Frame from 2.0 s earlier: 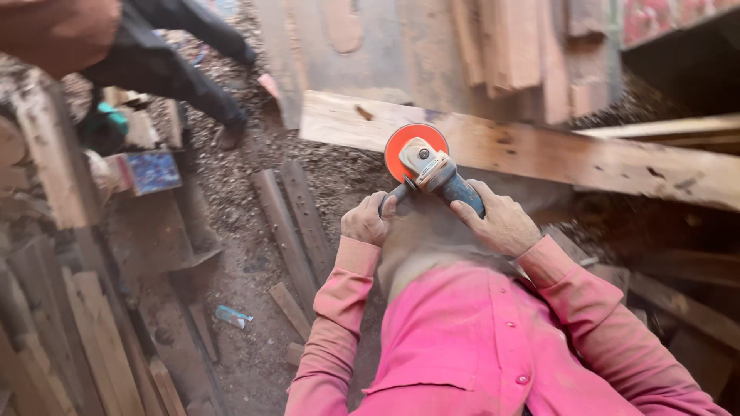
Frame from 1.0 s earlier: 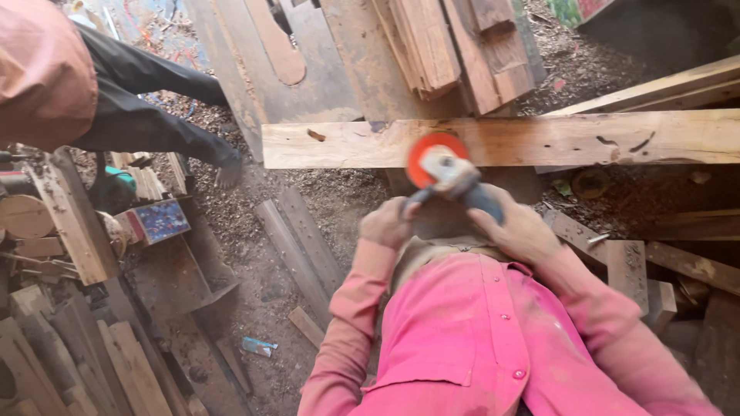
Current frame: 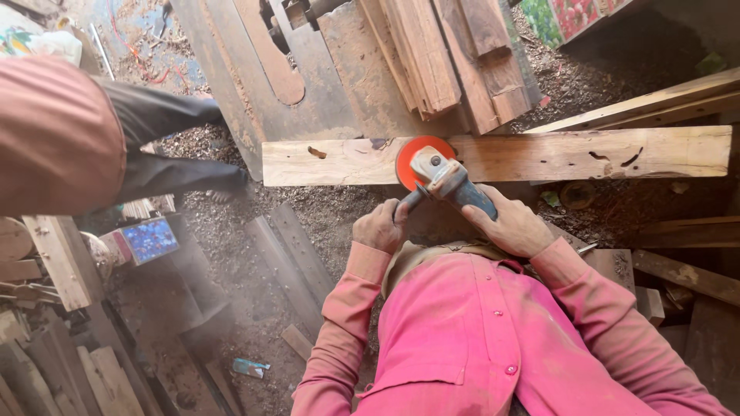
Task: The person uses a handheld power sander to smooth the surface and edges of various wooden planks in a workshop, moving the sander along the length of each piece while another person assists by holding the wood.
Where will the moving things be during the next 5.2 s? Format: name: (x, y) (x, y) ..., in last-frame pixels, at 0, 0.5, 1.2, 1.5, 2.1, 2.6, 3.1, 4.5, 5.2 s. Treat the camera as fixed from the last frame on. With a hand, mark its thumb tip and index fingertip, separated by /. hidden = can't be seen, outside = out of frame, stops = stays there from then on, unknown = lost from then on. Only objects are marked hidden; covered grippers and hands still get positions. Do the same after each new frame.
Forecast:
handheld power sander with orange disc: (443, 177) (495, 183) (406, 201) (404, 209) (429, 203) (469, 193) (510, 193) (512, 192) (470, 206)
long pale wooden plank with dark knots: (497, 157) (497, 157) (495, 159) (487, 165) (489, 165) (491, 168) (486, 171) (491, 161) (494, 153)
left hand: (405, 204)/(397, 207) (338, 155)/(331, 151) (250, 191)/(275, 203) (247, 196)/(269, 210) (248, 194)/(270, 209) (251, 193)/(268, 207) (252, 190)/(270, 204) (258, 182)/(276, 195) (259, 183)/(279, 193)
right hand: (467, 209)/(477, 187) (508, 239)/(520, 200) (437, 243)/(435, 205) (436, 248)/(435, 212) (457, 247)/(463, 208) (485, 244)/(496, 207) (521, 245)/(534, 209) (527, 246)/(539, 213) (494, 256)/(502, 219)

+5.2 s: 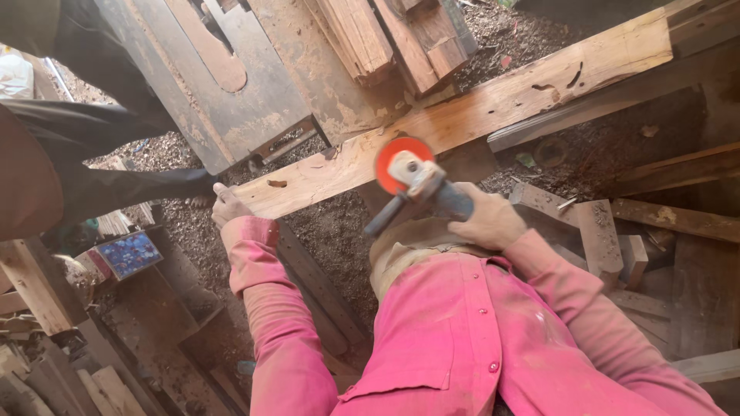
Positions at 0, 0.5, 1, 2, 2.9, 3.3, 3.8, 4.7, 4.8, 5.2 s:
handheld power sander with orange disc: (423, 178) (491, 170) (571, 137) (622, 112) (653, 163) (617, 162) (487, 142) (622, 154) (599, 154) (474, 165)
long pale wooden plank with dark knots: (451, 122) (454, 131) (453, 127) (458, 140) (429, 136) (393, 129) (389, 138) stops
left hand: (216, 185)/(241, 194) (221, 184)/(231, 192) (223, 183)/(231, 190) (295, 160)/(286, 154) (388, 151)/(390, 107) (355, 140)/(349, 80) (450, 175)/(441, 164) (575, 174)/(554, 167) (552, 176)/(535, 168) (443, 201)/(428, 192)
right hand: (452, 224)/(458, 187) (505, 220)/(519, 183) (567, 193)/(588, 166) (612, 170)/(634, 146) (623, 214)/(635, 210) (598, 219)/(618, 194) (507, 186)/(516, 155) (626, 197)/(636, 182) (606, 196)/(617, 179) (513, 198)/(517, 170)

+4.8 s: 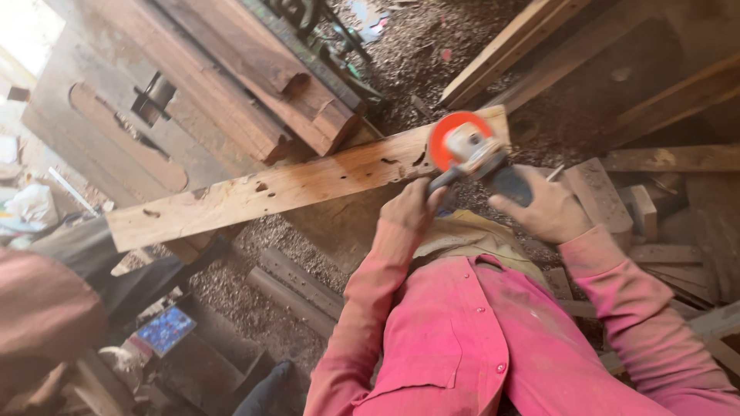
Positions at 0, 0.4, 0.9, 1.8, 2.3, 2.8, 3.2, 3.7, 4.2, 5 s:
handheld power sander with orange disc: (480, 156) (370, 201) (493, 183) (455, 158) (496, 151) (425, 160) (487, 139) (509, 137) (510, 166) (592, 154)
long pale wooden plank with dark knots: (314, 181) (314, 181) (314, 181) (314, 181) (314, 181) (316, 172) (321, 173) (318, 174) (319, 173) (330, 163)
left hand: (440, 193)/(427, 186) (358, 240)/(347, 233) (457, 222)/(441, 212) (423, 194)/(412, 186) (455, 184)/(443, 180) (295, 204)/(258, 191) (292, 203)/(259, 186) (295, 204)/(260, 187) (296, 202)/(263, 185) (203, 207)/(223, 180)
right hand: (493, 201)/(512, 171) (401, 232)/(408, 196) (509, 229)/(528, 196) (473, 199)/(490, 163) (507, 195)/(526, 165) (449, 198)/(461, 160) (498, 184)/(519, 152) (517, 187)/(539, 155) (519, 212)/(541, 181) (574, 204)/(578, 197)

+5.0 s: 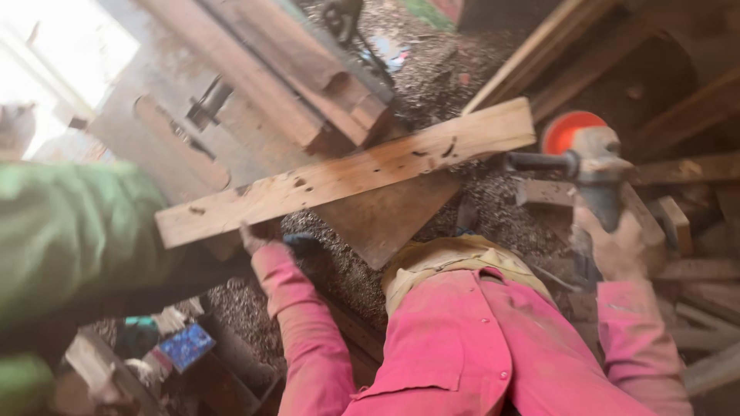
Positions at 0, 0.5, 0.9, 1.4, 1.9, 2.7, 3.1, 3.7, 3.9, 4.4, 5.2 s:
handheld power sander with orange disc: (597, 165) (601, 181) (584, 175) (535, 169) (483, 177) (277, 250) (169, 262) (131, 271) (154, 262) (216, 252) (151, 259)
long pale wooden plank with dark knots: (347, 176) (342, 167) (367, 183) (351, 178) (379, 169) (389, 174) stops
left hand: (229, 210)/(249, 187) (242, 219)/(250, 233) (271, 286)/(277, 268) (233, 260)/(257, 253) (245, 221)/(267, 223) (209, 276)/(237, 269) (163, 298)/(168, 293) (130, 298)/(139, 301) (151, 291)/(157, 294) (203, 280)/(202, 280) (146, 284)/(151, 289)
right hand: (581, 213)/(585, 207) (582, 223)/(588, 217) (565, 217)/(572, 212) (521, 214)/(534, 205) (476, 233)/(495, 216) (298, 291)/(305, 246) (185, 290)/(194, 255) (134, 292)/(153, 261) (158, 286)/(178, 255) (221, 281)/(241, 252) (153, 281)/(175, 253)

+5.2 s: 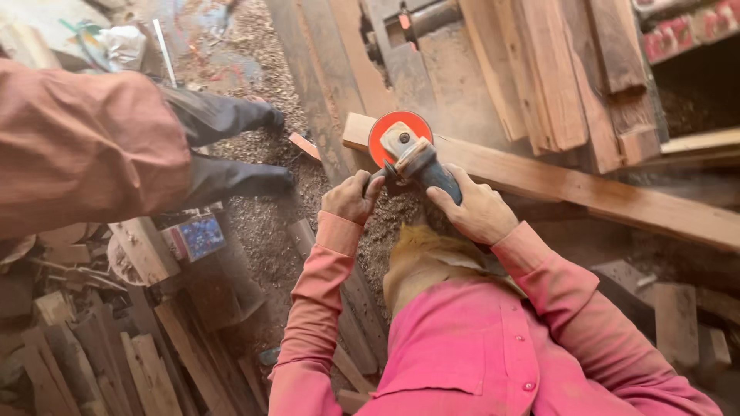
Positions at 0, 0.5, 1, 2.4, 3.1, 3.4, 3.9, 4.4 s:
handheld power sander with orange disc: (414, 156) (506, 190) (605, 225) (556, 199) (613, 219) (632, 228) (692, 248) (684, 258)
left hand: (381, 178)/(367, 183) (467, 207)/(449, 207) (557, 237)/(538, 231) (514, 212)/(495, 214) (571, 228)/(550, 227) (594, 238)/(572, 237) (653, 257)/(631, 251) (642, 268)/(622, 259)
right hand: (433, 189)/(447, 166) (525, 230)/(535, 204) (622, 271)/(629, 246) (575, 240)/(579, 214) (633, 260)/(634, 235) (651, 270)/(652, 245) (703, 293)/(702, 269) (698, 302)/(697, 277)

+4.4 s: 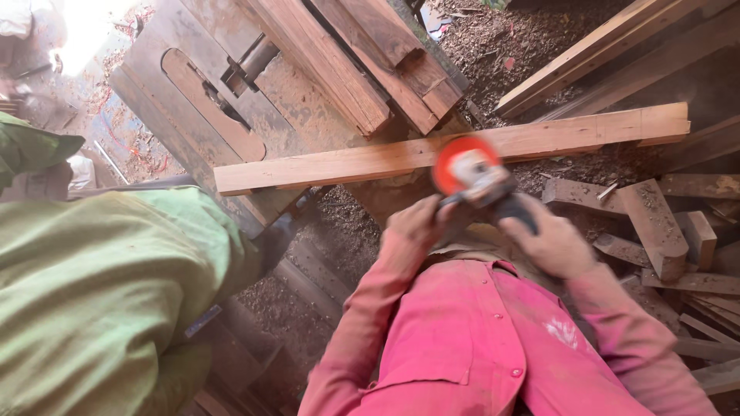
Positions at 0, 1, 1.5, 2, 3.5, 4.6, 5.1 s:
handheld power sander with orange disc: (486, 183) (572, 182) (511, 175) (647, 177) (673, 177) (600, 178) (707, 163)
left hand: (449, 208)/(437, 205) (532, 196)/(513, 193) (481, 194)/(470, 191) (605, 185)/(582, 181) (634, 190)/(609, 190) (571, 190)/(552, 190) (671, 169)/(639, 167)
right hand: (507, 221)/(517, 194) (586, 225)/(595, 205) (541, 214)/(550, 190) (658, 221)/(654, 213) (683, 223)/(676, 213) (626, 218)/(631, 192) (711, 208)/(714, 195)

